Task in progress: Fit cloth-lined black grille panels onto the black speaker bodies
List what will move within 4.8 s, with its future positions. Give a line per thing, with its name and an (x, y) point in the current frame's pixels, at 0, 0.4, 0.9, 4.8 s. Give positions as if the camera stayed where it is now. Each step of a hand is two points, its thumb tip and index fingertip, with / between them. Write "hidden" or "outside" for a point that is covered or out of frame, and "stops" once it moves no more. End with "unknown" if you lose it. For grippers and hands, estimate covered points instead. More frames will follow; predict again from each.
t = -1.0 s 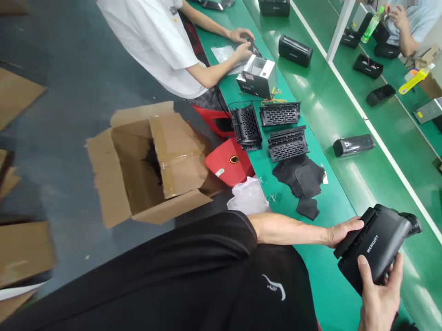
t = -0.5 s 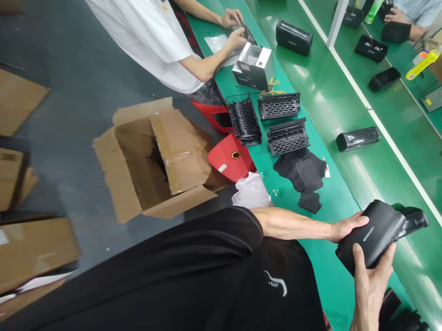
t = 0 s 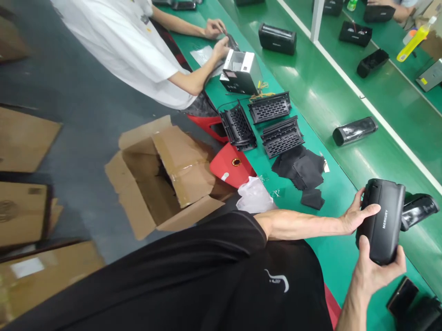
black speaker body: (383, 221) (380, 245) (394, 259) hidden
left hand: (380, 210)/(367, 190) (373, 217)/(397, 194) (362, 220)/(369, 218) (349, 223)/(350, 223)
right hand: (363, 243)/(405, 251) (376, 270)/(405, 268) (363, 252)/(405, 244) (315, 220)/(317, 227)

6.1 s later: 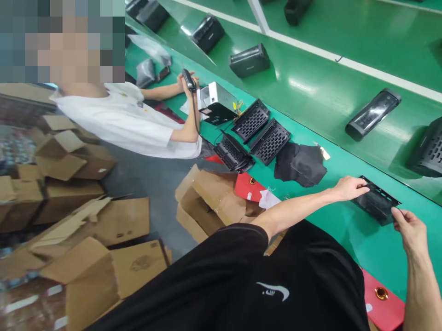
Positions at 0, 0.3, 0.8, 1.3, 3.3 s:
black grille panel: (378, 200) (375, 201) (382, 210) (385, 223) (379, 229)
black cloth piece: (375, 203) (374, 202) (382, 210) (384, 222) (378, 228)
left hand: (368, 191)/(362, 193) (362, 185)/(358, 174) (371, 187)/(364, 184) (371, 197)/(367, 191) (377, 180)/(375, 207)
right hand: (391, 207)/(393, 215) (392, 203)/(402, 205) (407, 214)/(412, 218) (410, 241)/(418, 238) (416, 226)/(409, 224)

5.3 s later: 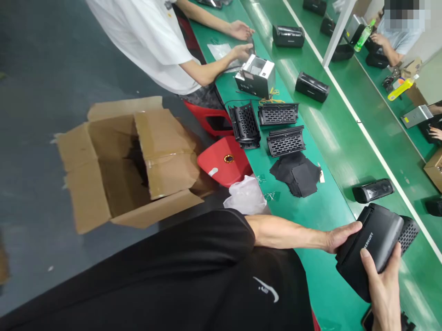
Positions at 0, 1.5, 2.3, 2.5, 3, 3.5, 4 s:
black speaker body: (373, 246) (364, 254) (367, 261) (372, 262) (353, 252) (358, 264) (341, 260)
black grille panel: (349, 248) (347, 257) (352, 265) hidden hidden hidden hidden
left hand: (358, 225)/(370, 242) (360, 229)/(367, 210) (356, 244)/(363, 215) (350, 231)/(355, 220) (351, 248)/(361, 223) (347, 245)/(356, 219) (343, 234)/(339, 219)
right hand: (364, 245)/(399, 244) (365, 279)/(380, 269) (372, 288)/(393, 281) (373, 288)/(410, 283) (345, 273)/(374, 254) (360, 288)/(377, 282) (351, 278)/(357, 273)

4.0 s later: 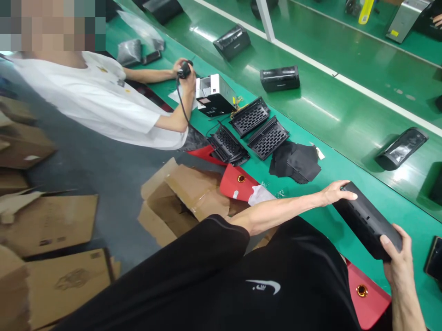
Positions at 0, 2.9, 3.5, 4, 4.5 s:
black grille panel: hidden (231, 146) (222, 139) (349, 208) (351, 207)
left hand: (357, 197)/(353, 183) (223, 146)/(210, 142) (215, 123)/(223, 122) (353, 204)/(353, 202) (291, 161)/(292, 161)

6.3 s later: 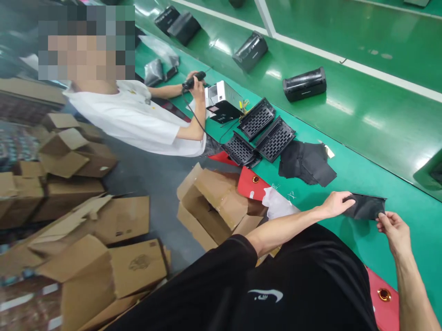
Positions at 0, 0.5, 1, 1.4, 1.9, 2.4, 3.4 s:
black grille panel: (366, 199) (363, 203) (374, 212) (379, 221) (381, 223) (382, 221) (379, 216)
black cloth piece: (364, 208) (362, 207) (374, 212) (379, 221) (381, 223) (382, 221) (379, 216)
left hand: (354, 202)/(352, 204) (347, 198)/(343, 186) (361, 203)/(355, 192) (365, 200)/(360, 194) (363, 197)/(362, 195) (367, 199)/(363, 194) (362, 195)/(360, 190)
right hand: (378, 213)/(381, 216) (380, 208)/(388, 207) (392, 215)/(399, 216) (407, 229)/(412, 230) (407, 230)/(413, 231) (408, 230)/(415, 232) (403, 226)/(413, 228)

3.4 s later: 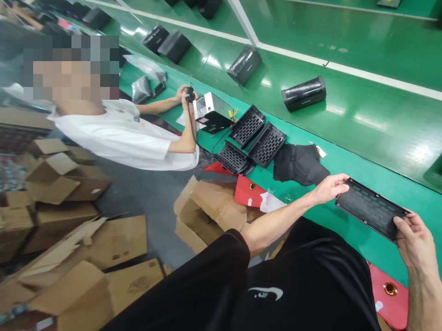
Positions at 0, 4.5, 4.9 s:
black speaker body: hidden (392, 160) (398, 169)
left hand: (353, 189)/(352, 185) (382, 160)/(383, 144) (384, 157)/(387, 135)
right hand: (394, 216)/(406, 217) (371, 203)/(424, 180) (379, 215)/(439, 193)

